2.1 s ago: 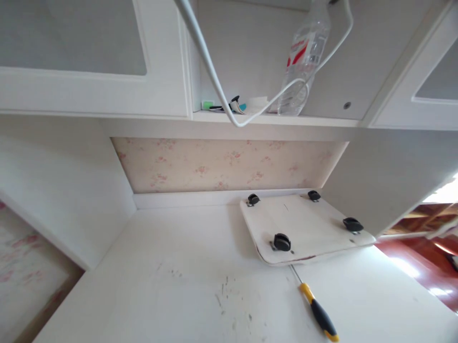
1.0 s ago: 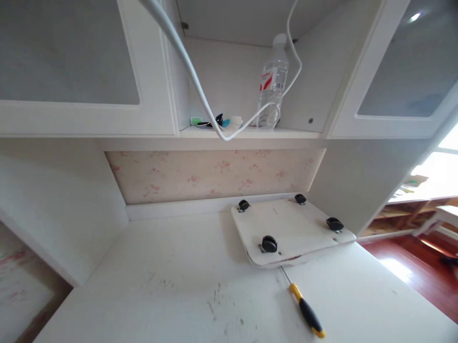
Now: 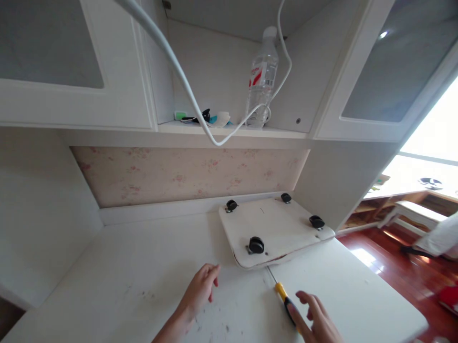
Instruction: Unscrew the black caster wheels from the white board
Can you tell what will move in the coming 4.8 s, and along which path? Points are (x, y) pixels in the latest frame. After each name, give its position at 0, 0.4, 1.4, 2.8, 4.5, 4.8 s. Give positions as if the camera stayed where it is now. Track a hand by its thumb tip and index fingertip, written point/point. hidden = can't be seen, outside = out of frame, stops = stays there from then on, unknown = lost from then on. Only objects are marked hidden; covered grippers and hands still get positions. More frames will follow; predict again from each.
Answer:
white board with black caster wheels: (273, 228) (272, 227) (244, 246) (223, 263) (217, 269) (217, 269)
yellow and black screwdriver: (285, 299) (288, 297) (335, 305) (215, 263) (188, 267) (190, 270)
left hand: (221, 265)/(218, 280) (236, 249)/(239, 260) (190, 275)/(189, 290) (175, 300)/(174, 297) unknown
right hand: (291, 302)/(293, 293) (287, 302)/(284, 298) (363, 303)/(353, 311) (221, 245)/(227, 243) (193, 237)/(190, 253) (198, 237)/(193, 255)

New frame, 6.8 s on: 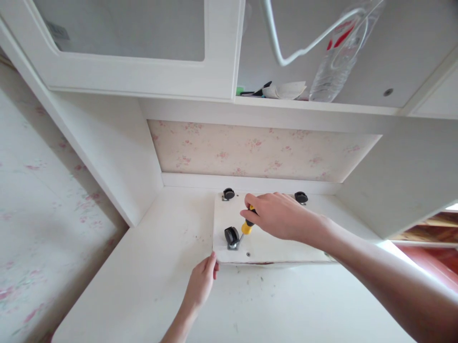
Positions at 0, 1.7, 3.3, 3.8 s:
right hand: (246, 211)/(254, 213) (246, 216)/(254, 215) (247, 216)/(247, 218) (249, 218)/(248, 222)

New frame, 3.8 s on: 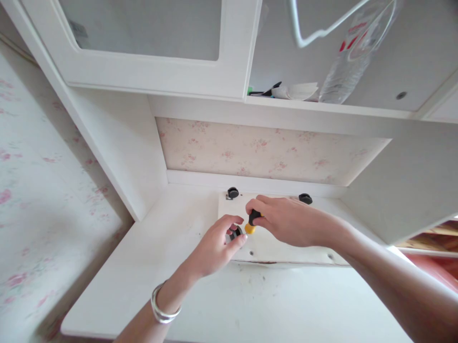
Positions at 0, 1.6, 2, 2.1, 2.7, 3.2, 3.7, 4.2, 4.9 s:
right hand: (256, 216)/(254, 220) (253, 210)/(260, 214) (255, 210)/(257, 208) (257, 212)/(254, 205) (258, 228)/(250, 223) (254, 212)/(252, 210) (260, 216)/(253, 216) (258, 217)/(253, 217) (259, 208)/(268, 209)

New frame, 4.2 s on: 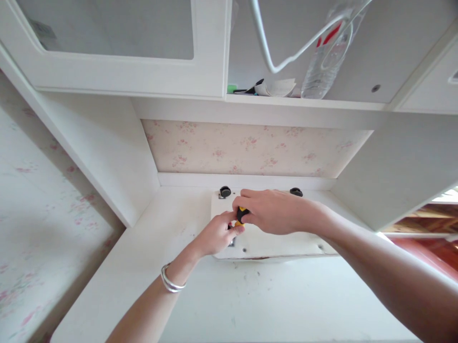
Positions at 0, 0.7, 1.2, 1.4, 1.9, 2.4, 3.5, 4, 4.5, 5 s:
yellow and black screwdriver: (240, 216) (248, 218) (251, 216) (251, 218) (252, 213) (248, 213) (248, 216) (249, 214) (248, 213) (251, 217)
left hand: (245, 227)/(243, 227) (250, 230)/(249, 226) (257, 231)/(250, 223) (256, 229)/(257, 227) (253, 222)/(254, 226) (257, 227)/(252, 225) (254, 227)/(253, 225) (255, 227)/(251, 219) (257, 228)/(252, 220) (258, 230)/(255, 223)
right hand: (245, 215)/(241, 216) (246, 206)/(256, 207) (251, 205)/(263, 207) (258, 217)/(251, 216) (256, 211)/(251, 210) (248, 208)/(255, 204) (252, 213)/(245, 205) (248, 206)/(259, 206) (248, 207)/(256, 203) (255, 208)/(256, 208)

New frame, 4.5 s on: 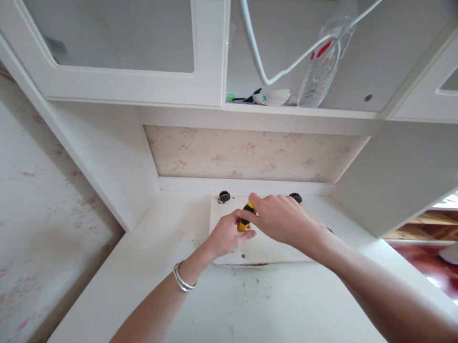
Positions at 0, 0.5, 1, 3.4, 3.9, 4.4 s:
yellow and black screwdriver: (246, 218) (248, 222) (249, 221) hidden hidden (292, 264)
small metal screw: hidden hidden hidden (218, 235) (189, 249) (188, 264)
left hand: (255, 233)/(250, 225) (256, 235)/(253, 228) (253, 236)/(254, 229) (219, 236)/(222, 238) (192, 250)/(192, 252) (193, 268)/(190, 272)
right hand: (245, 212)/(254, 208) (252, 213)/(254, 214) (255, 217)/(253, 216) unknown

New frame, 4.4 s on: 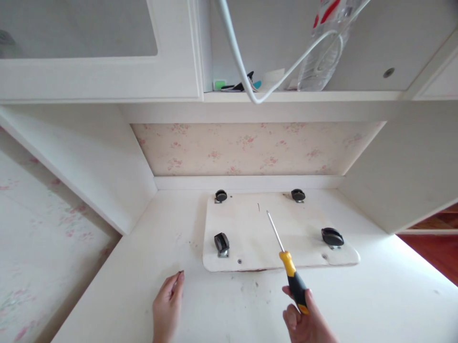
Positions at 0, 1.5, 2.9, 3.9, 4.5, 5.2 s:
yellow and black screwdriver: (292, 274) (291, 266) (215, 229) (211, 230) (205, 233) (207, 229)
small metal screw: (182, 272) (185, 224) (179, 220) stops
left hand: (186, 277)/(185, 279) (182, 226)/(181, 231) (204, 225)/(208, 215) (210, 228)/(216, 214) (205, 240)/(208, 228) (208, 236)/(208, 222)
right hand: (307, 289)/(294, 288) (318, 279)/(307, 276) (206, 232)/(204, 226) (213, 216)/(199, 221) (207, 223)/(192, 234) (211, 215)/(205, 233)

